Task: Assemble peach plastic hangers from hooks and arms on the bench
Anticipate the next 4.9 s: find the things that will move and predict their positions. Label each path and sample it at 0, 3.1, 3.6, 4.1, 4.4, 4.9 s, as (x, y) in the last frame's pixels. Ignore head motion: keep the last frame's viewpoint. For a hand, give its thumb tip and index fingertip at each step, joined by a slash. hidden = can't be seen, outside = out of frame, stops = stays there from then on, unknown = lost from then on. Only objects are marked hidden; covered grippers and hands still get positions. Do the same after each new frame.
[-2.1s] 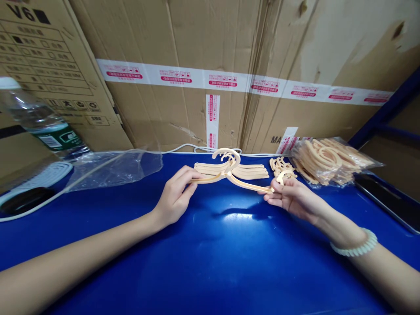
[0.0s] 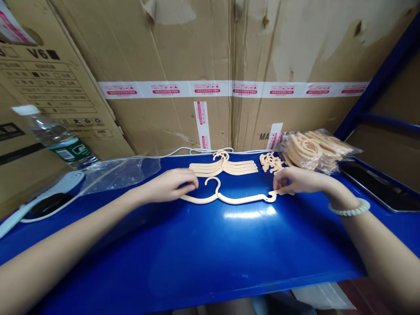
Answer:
peach plastic hanger body with hook: (217, 194) (216, 186) (216, 186) (216, 186) (216, 186) (212, 187)
small peach notched hanger arm: (277, 192) (263, 197) (263, 197) (263, 197) (263, 197) (267, 193)
right hand: (277, 193)/(277, 193) (253, 180)/(248, 186) (252, 182)/(247, 187) (273, 162)/(269, 162) (270, 166)/(262, 161) (269, 163)/(266, 162)

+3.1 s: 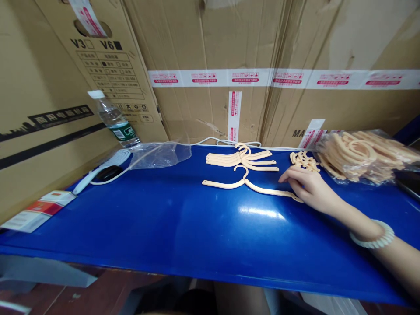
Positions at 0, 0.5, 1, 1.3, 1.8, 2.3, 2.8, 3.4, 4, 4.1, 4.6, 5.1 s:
peach plastic hanger body with hook: (241, 162) (241, 162) (241, 162) (241, 162) (241, 162) (241, 162) (241, 162) (237, 165) (231, 148) (234, 151) (241, 169) (242, 175)
small peach notched hanger arm: (299, 199) (299, 199) (299, 199) (299, 199) (305, 195) (299, 184) (292, 182) stops
small peach notched hanger arm: hidden hidden hidden hidden hidden (315, 156) (309, 155) (304, 159) (312, 154) (316, 158) (302, 164) (298, 164)
right hand: (288, 180)/(280, 185) (287, 181)/(280, 186) (312, 163)/(307, 163) (305, 167)/(295, 161) (304, 164)/(299, 163) (317, 155)/(316, 152) (310, 155)/(311, 154) (305, 158)/(310, 154) (292, 166)/(296, 158) (291, 167)/(296, 165) (288, 170)/(291, 173) (284, 177)/(287, 177)

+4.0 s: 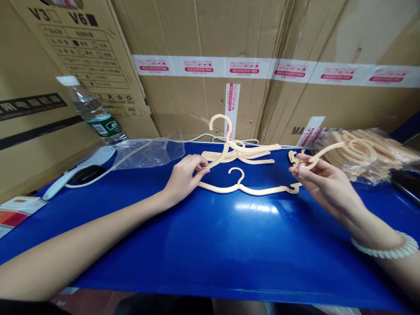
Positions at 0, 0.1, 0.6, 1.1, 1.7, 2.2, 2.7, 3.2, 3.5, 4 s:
peach plastic hanger body with hook: (228, 145) (232, 148) (239, 168) (240, 174) (241, 178) (240, 175) (242, 164) (235, 173) (239, 185) (238, 185)
small peach notched hanger arm: (296, 186) (296, 186) (296, 186) (296, 186) (296, 186) (296, 186) (296, 186) (296, 186) (296, 186) (294, 199)
small peach notched hanger arm: (319, 155) (323, 159) (308, 165) (303, 165) (303, 168) (306, 169) (322, 160) (313, 165) (300, 187) (297, 186)
left hand: (207, 167)/(207, 169) (208, 169)/(210, 168) (210, 172)/(215, 172) (209, 172)/(215, 173) (209, 174)/(215, 175) (209, 174)/(215, 175) (211, 177)/(217, 174) (201, 180)/(202, 181) (203, 188)/(202, 192) (207, 194)/(211, 187)
right hand: (296, 168)/(299, 158) (296, 168)/(300, 166) (292, 172)/(293, 174) (287, 179)/(289, 178) (283, 182)/(287, 183) (283, 182)/(289, 182) (295, 167)/(296, 165) (306, 162)/(304, 163) (300, 191)/(301, 190) (293, 197)/(289, 183)

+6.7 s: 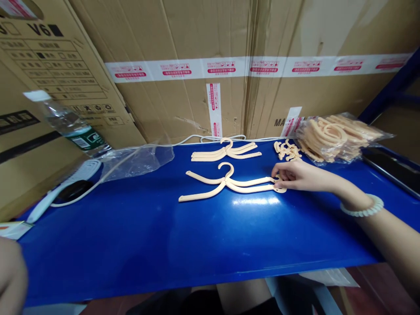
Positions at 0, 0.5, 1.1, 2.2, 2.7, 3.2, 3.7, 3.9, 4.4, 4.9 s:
peach plastic hanger body with hook: (226, 184) (226, 184) (227, 184) (227, 180) (224, 180) (224, 181) (225, 181) (226, 182) (225, 171) (225, 172)
peach plastic hanger body with hook: (226, 179) (226, 179) (228, 179) (227, 175) (225, 175) (226, 176) (225, 176) (226, 176) (225, 166) (229, 166)
peach plastic hanger body with hook: (227, 153) (227, 153) (227, 153) (227, 153) (231, 155) (246, 145) (253, 132) (254, 131) (256, 127) (230, 159)
small peach notched hanger arm: (282, 189) (282, 189) (279, 187) (280, 184) (278, 183) (286, 178) (286, 177) (287, 177) (283, 179) (281, 179)
small peach notched hanger arm: (278, 179) (278, 179) (280, 179) (277, 178) (275, 178) (280, 172) (282, 172) (282, 172) (277, 164) (277, 165)
right hand: (273, 186)/(274, 180) (274, 178)/(274, 174) (270, 190)/(265, 178) (261, 170)/(257, 157) (263, 161)/(257, 157) (275, 161)/(280, 162) (274, 161)/(282, 161) (275, 159)/(282, 159) (275, 157)/(285, 157) (259, 179)/(265, 180)

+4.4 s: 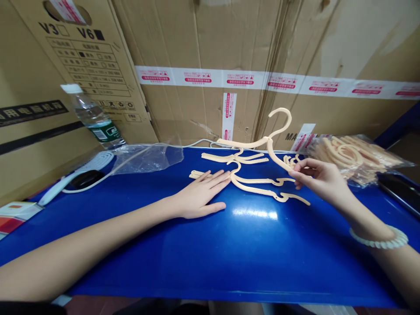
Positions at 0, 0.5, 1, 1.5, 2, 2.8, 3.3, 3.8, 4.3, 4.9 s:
peach plastic hanger body with hook: (268, 140) (238, 169) (238, 172) (235, 169) (236, 167) (235, 173) (235, 177) (235, 162) (230, 179) (232, 179)
small peach notched hanger arm: hidden hidden (292, 164) (301, 161) (275, 171) (290, 171) (293, 168) (309, 162) (291, 193) (287, 190)
left hand: (224, 204)/(233, 181) (212, 184)/(222, 177) (214, 185)/(224, 181) (214, 185)/(223, 180) (210, 181)/(218, 177) (209, 181)/(218, 179) (210, 182)/(219, 180) (207, 177)/(213, 176) (200, 184)/(200, 186) (204, 183)/(207, 184)
right hand: (287, 173)/(295, 174) (268, 193)/(274, 195) (299, 172)/(288, 165) (303, 159)/(298, 159) (283, 173)/(277, 171) (281, 177)/(282, 182) (281, 181)/(286, 183) (295, 166)/(291, 162) (289, 197)/(288, 195) (286, 192)/(290, 193)

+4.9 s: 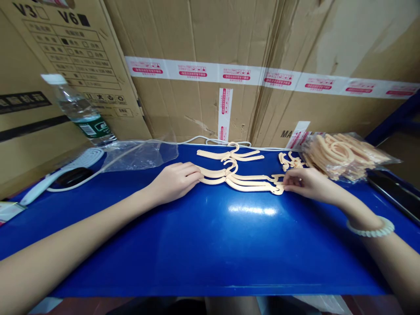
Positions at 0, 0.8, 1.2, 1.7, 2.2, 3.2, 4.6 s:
small peach notched hanger arm: (283, 191) (280, 190) (280, 190) (283, 201) (279, 191) (288, 188) (288, 188)
left hand: (200, 179)/(202, 181) (202, 180)/(208, 175) (202, 181)/(208, 177) (200, 178)/(208, 176) (198, 174)/(205, 173) (188, 164)/(190, 162) (190, 159)/(186, 160)
right hand: (281, 188)/(285, 188) (278, 185)/(274, 177) (277, 182)/(278, 184) (277, 196)/(281, 191) (275, 185)/(278, 188) (277, 170)/(279, 175) (289, 163)/(292, 169)

